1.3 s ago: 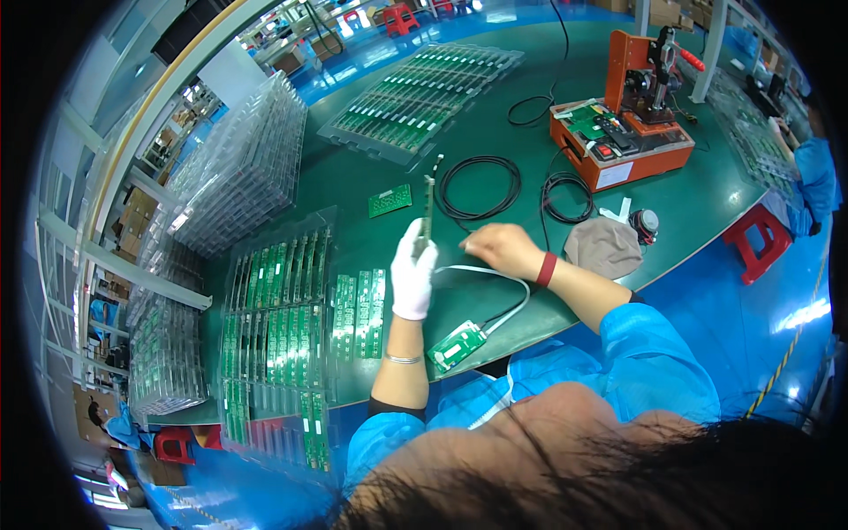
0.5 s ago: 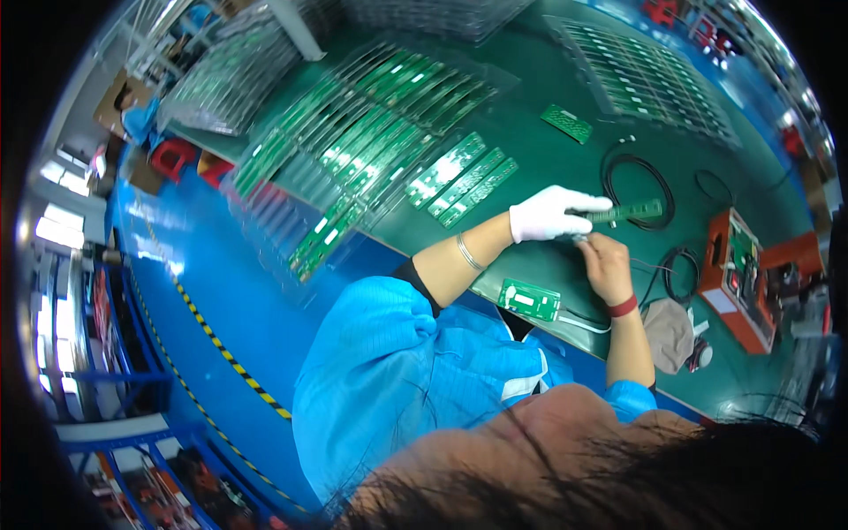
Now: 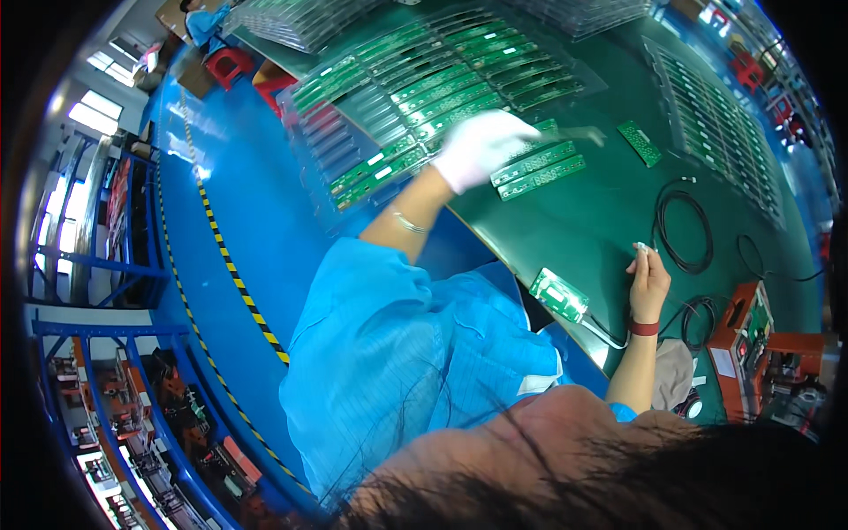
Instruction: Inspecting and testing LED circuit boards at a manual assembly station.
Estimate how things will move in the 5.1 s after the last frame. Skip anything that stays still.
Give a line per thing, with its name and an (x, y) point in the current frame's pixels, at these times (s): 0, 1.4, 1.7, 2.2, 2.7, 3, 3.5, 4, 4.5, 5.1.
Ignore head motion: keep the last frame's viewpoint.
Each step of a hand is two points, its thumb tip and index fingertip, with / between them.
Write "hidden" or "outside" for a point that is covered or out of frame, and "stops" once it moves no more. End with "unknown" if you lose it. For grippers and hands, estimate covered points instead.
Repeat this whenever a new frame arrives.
long green LED circuit board: (550, 136) (361, 152) stops
long green LED circuit board: (542, 178) (549, 173) (555, 182) (645, 209) (649, 214) (654, 215) (646, 228) (643, 243) (652, 240) (653, 227)
white ribbon cable: (628, 334) (623, 338) (625, 338) (621, 342) (619, 345) (614, 345) (625, 323) (622, 323) (622, 321) (622, 286)
thin red and black power wire: hidden hidden hidden (678, 302) (678, 302) (678, 302) (686, 302) (693, 301) (699, 301) (708, 284)
left hand: (517, 147)/(530, 137) (534, 181)/(534, 164) (544, 185)/(545, 171) (641, 204)/(651, 196) (644, 215)/(654, 196) (643, 220)/(654, 201) (630, 229)/(645, 220) (623, 241)/(640, 234) (613, 237)/(632, 226) (613, 213)/(635, 199)
right hand: (638, 253)/(632, 246) (638, 250)/(632, 242) (637, 252)/(631, 243) (623, 252)/(615, 255) (612, 254)/(607, 260) (609, 253)/(605, 259) (674, 255)/(663, 246) (672, 255)/(659, 248) (677, 259)/(665, 257) (719, 347)/(738, 344)

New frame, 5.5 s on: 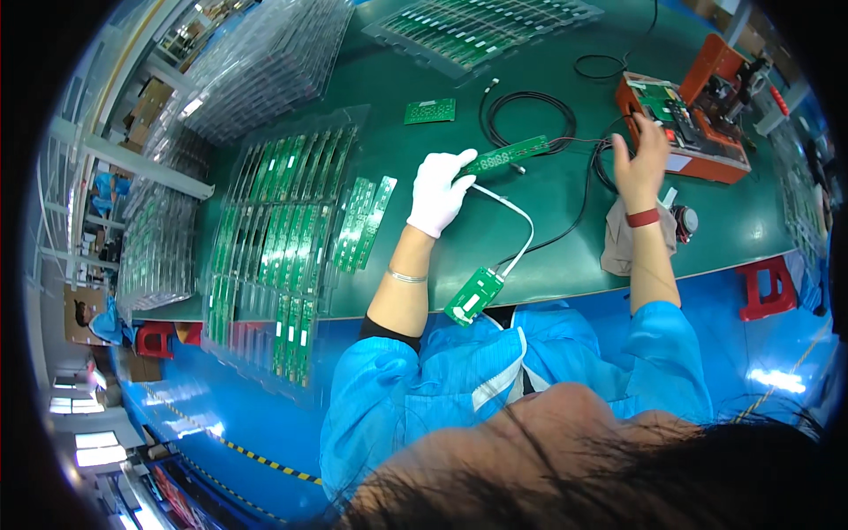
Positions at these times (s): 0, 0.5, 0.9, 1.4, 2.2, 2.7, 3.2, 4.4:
thin red and black power wire: (579, 139) (584, 139) (588, 137) (565, 116) (573, 120) (570, 120) (567, 120) (591, 145)
left hand: (470, 182)/(470, 155) (470, 174)/(467, 152) (454, 167)/(462, 162) (449, 163)/(452, 149) (445, 167)/(448, 152) (444, 167)/(449, 153) (445, 167)/(449, 152) (464, 171)/(464, 167)
right hand: (625, 137)/(636, 119) (556, 155)/(541, 150) (559, 153)/(545, 149) (550, 167)/(533, 158) (550, 169)/(529, 157) (551, 167)/(531, 155) (552, 169)/(531, 154) (544, 173)/(538, 150)

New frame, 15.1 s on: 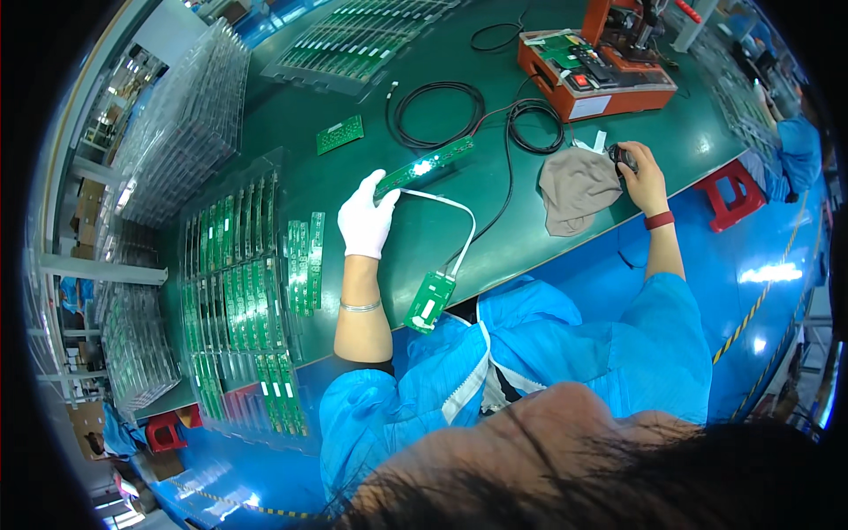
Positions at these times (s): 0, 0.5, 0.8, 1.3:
right hand: (624, 167)/(620, 145) (623, 167)/(618, 145) (623, 168)/(616, 145) (573, 109)/(568, 87)

